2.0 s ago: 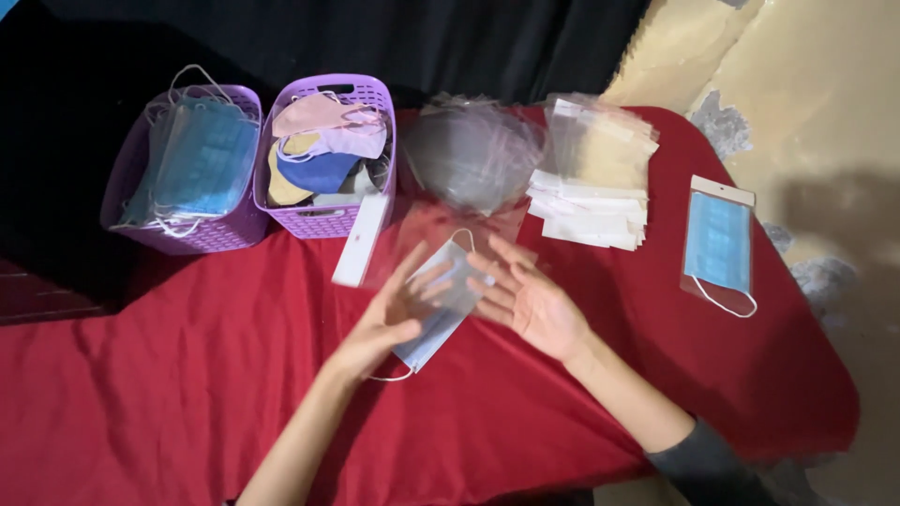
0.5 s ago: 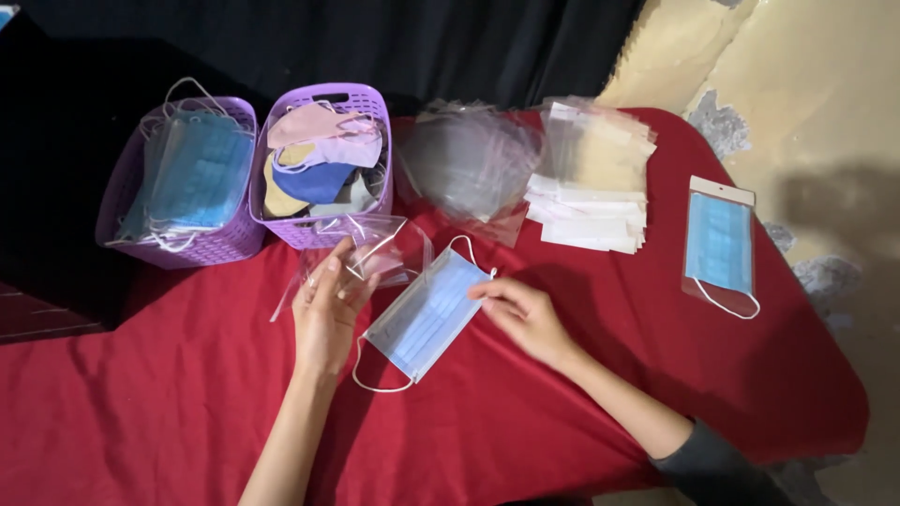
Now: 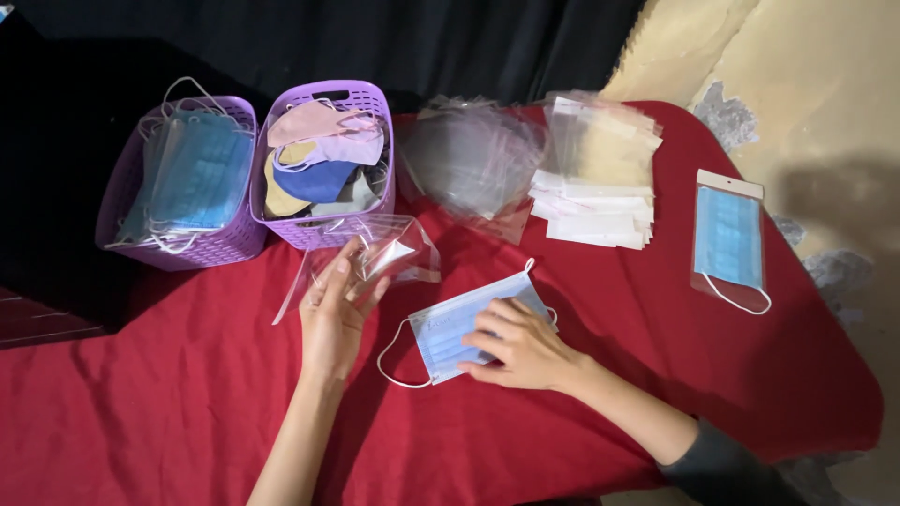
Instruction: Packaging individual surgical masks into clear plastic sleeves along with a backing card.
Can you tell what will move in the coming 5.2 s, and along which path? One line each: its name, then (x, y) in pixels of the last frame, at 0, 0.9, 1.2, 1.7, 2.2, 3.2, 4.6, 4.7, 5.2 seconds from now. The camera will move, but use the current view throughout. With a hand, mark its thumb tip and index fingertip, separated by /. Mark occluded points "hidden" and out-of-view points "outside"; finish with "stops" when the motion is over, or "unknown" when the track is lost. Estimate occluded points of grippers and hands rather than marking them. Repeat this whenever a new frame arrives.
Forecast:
pale blue surgical mask: (475, 325) (511, 302) (518, 291) (513, 289) (511, 300) (515, 318) (440, 281) stops
clear plastic sleeve with white header: (360, 259) (380, 266) (380, 265) (384, 265) (403, 270) (435, 302) (422, 275) (417, 277) (407, 280)
left hand: (344, 262)/(354, 239) (372, 269)/(377, 246) (364, 269)/(367, 248) (370, 270)/(374, 243) (396, 281)/(402, 247) (424, 308)/(435, 263) (412, 294)/(405, 267) (414, 295)/(405, 268) (361, 270)/(372, 251)
right hand: (462, 368)/(465, 344) (527, 279)/(531, 272) (533, 266)/(540, 258) (533, 272)/(540, 264) (508, 291)/(513, 266) (512, 295)/(508, 268) (518, 283)/(515, 278) (515, 288)/(512, 285) (514, 292)/(510, 288)

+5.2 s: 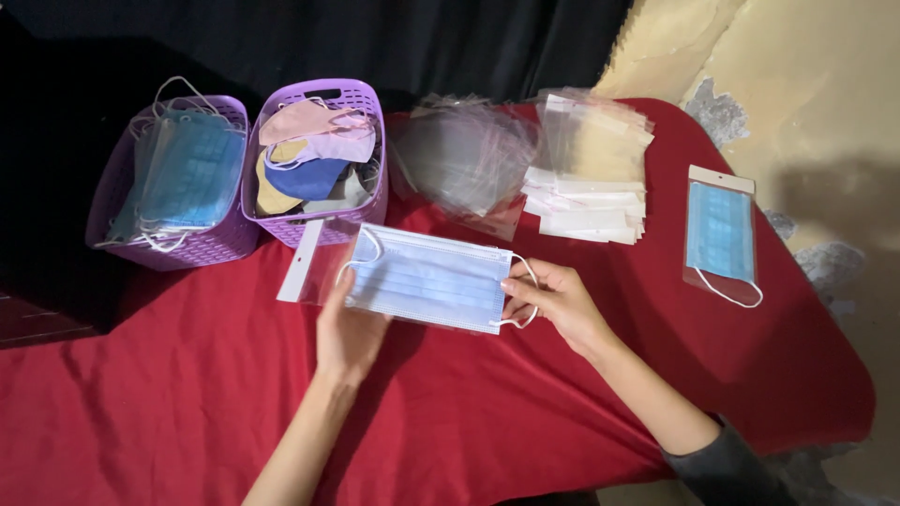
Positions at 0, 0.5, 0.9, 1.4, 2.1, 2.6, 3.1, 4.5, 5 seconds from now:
pale blue surgical mask: (427, 280) (418, 275) (417, 276) (404, 272) (455, 271) (620, 150) (719, 222) stops
clear plastic sleeve with white header: (398, 275) (398, 273) (400, 274) (391, 270) (441, 268) (606, 138) (715, 217) stops
bright blue surgical mask: (191, 170) (191, 170) (191, 170) (191, 170) (191, 170) (191, 170) (191, 170) (199, 168) (306, 165)
left hand: (351, 266)/(364, 247) (393, 283)/(389, 265) (403, 283)/(397, 264) (392, 281)/(387, 260) (371, 269)/(374, 255) (344, 262)/(346, 235) (347, 265)/(355, 240) (155, 185)/(150, 177) (264, 195)/(248, 199)
right hand: (506, 286)/(502, 283) (503, 282)/(501, 277) (498, 290)/(498, 282) (500, 283)/(501, 262) (512, 274)/(516, 252) (668, 195)/(683, 192) (755, 251)/(821, 239) (474, 325)/(456, 297) (476, 325)/(458, 296)

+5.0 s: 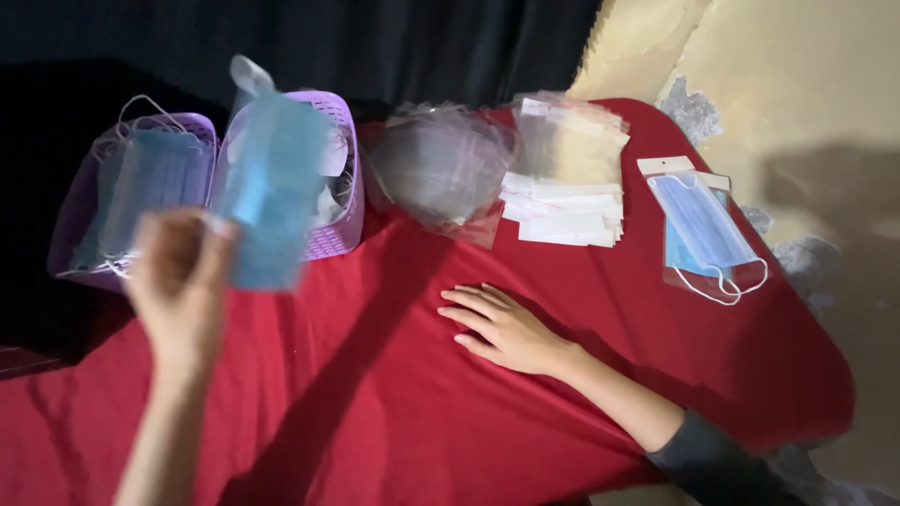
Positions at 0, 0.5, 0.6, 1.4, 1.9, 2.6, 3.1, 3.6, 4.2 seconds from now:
bright blue surgical mask: (270, 190) (381, 308) stops
clear plastic sleeve with white header: hidden (570, 170) (570, 170) (523, 172) (454, 281) (396, 278) (412, 304) (402, 304) (391, 299)
left hand: (229, 222)/(212, 227) (344, 299)/(338, 287) (331, 298)/(331, 289) (326, 284)/(338, 281) (382, 296)/(407, 291) (384, 304)/(370, 293) (418, 317)/(426, 299) (390, 299)/(401, 289) (380, 299)/(393, 286)
right hand: (459, 338)/(440, 310) (553, 214)/(548, 209) (560, 189)/(567, 173) (557, 196)/(549, 185) (514, 268)/(493, 265) (470, 301)/(471, 260) (456, 328)/(446, 309) (448, 371)/(440, 357) (432, 369)/(413, 344)

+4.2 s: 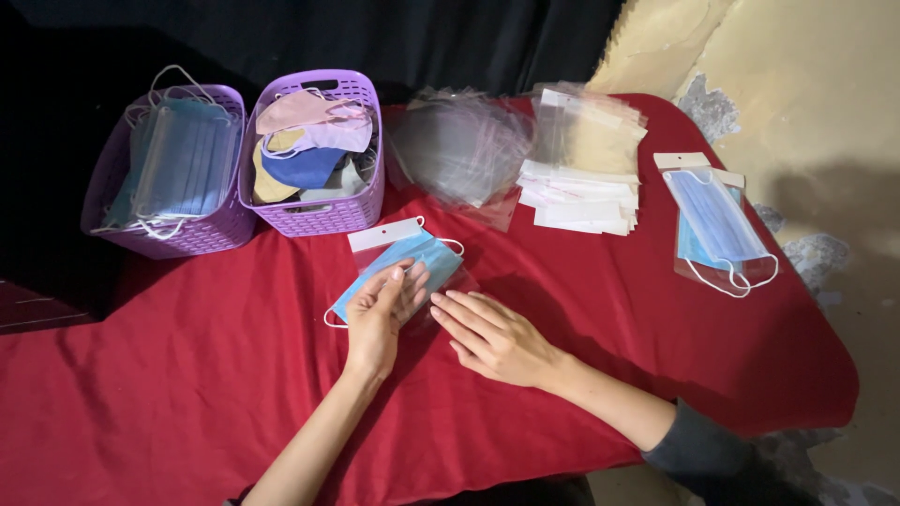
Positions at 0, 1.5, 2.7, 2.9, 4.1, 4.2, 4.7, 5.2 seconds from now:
bright blue surgical mask: (397, 277) (397, 277) (467, 304) (467, 300) (474, 268) (474, 266) (466, 267) (459, 273)
clear plastic sleeve with white header: (409, 273) (279, 252) (309, 254) (323, 258) (364, 253) (367, 252) (374, 246) (372, 246)
left hand: (399, 271)/(412, 260) (242, 235)/(243, 201) (287, 239)/(277, 215) (314, 243)/(308, 219) (365, 260)/(354, 216) (368, 260)/(358, 216) (389, 278)/(358, 215) (395, 281)/(355, 221)
right hand: (449, 339)/(432, 314) (472, 286)/(463, 249) (505, 262)/(499, 254) (503, 264)/(498, 258) (515, 244)/(514, 238) (517, 244)/(515, 237) (511, 247)/(509, 240) (525, 228)/(495, 240)

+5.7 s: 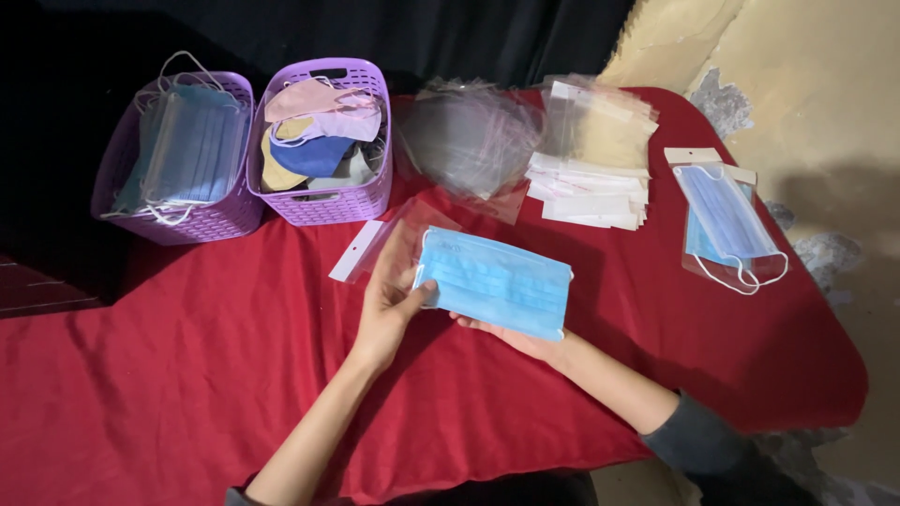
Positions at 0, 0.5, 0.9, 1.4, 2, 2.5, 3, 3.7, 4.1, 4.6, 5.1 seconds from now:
bright blue surgical mask: (494, 282) (507, 292) (505, 291) (495, 281) (458, 248) (460, 237) (462, 238) (438, 251) (444, 256) (427, 260) (438, 272)
clear plastic sleeve with white header: (402, 252) (412, 257) (409, 255) (405, 256) (381, 241) (377, 236) (378, 236) (399, 254) (404, 252) (401, 256) (413, 260)
left hand: (430, 283)/(392, 220) (443, 292)/(413, 232) (440, 289)/(403, 233) (438, 289)/(398, 230) (398, 268)/(347, 212) (366, 250)/(346, 209) (380, 262)/(342, 220) (394, 269)/(356, 219) (412, 274)/(391, 236) (409, 273)/(402, 249) (426, 282)/(426, 262)
right hand: (504, 241)/(480, 251) (495, 281)/(478, 290) (460, 302)/(448, 309) (449, 312)/(441, 322) (510, 260)/(504, 251) (500, 256)/(497, 251) (502, 257)/(500, 250) (502, 256)/(492, 256) (498, 262)/(493, 258) (488, 271)/(485, 271) (492, 266)/(489, 263)

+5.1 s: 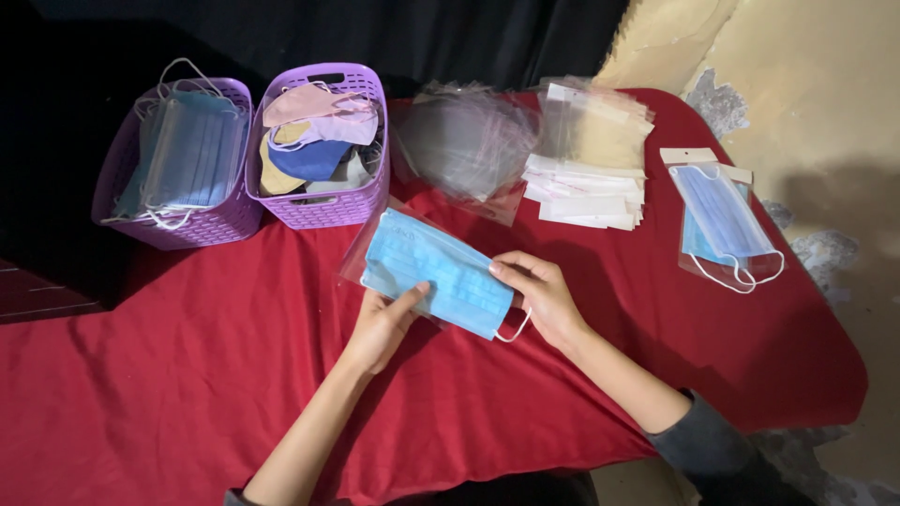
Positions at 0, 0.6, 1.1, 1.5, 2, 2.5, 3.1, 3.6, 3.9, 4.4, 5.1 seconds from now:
bright blue surgical mask: (437, 273) (425, 280) (424, 274) (405, 268) (409, 268) (405, 266) (409, 265) (407, 262) (394, 259) (432, 257) (708, 207)
clear plastic sleeve with white header: (412, 261) (393, 262) (400, 263) (385, 260) (392, 262) (391, 260) (392, 257) (390, 255) (381, 254) (419, 245) (706, 204)
left hand: (425, 283)/(425, 263) (359, 245)/(346, 210) (392, 263)/(385, 240) (374, 245)/(370, 226) (384, 260)/(383, 244) (380, 261)/(377, 244) (413, 274)/(403, 253) (416, 276)/(403, 255) (402, 271)/(389, 253) (417, 279)/(402, 245) (374, 258)/(382, 231)
right hand: (491, 267)/(488, 264) (478, 287)/(475, 283) (484, 276)/(480, 274) (477, 284)/(474, 287) (475, 288)/(475, 295) (475, 289)/(475, 291) (471, 294)/(471, 293) (472, 290)/(471, 292) (489, 273)/(486, 257) (491, 272)/(488, 260) (742, 224)/(749, 213)

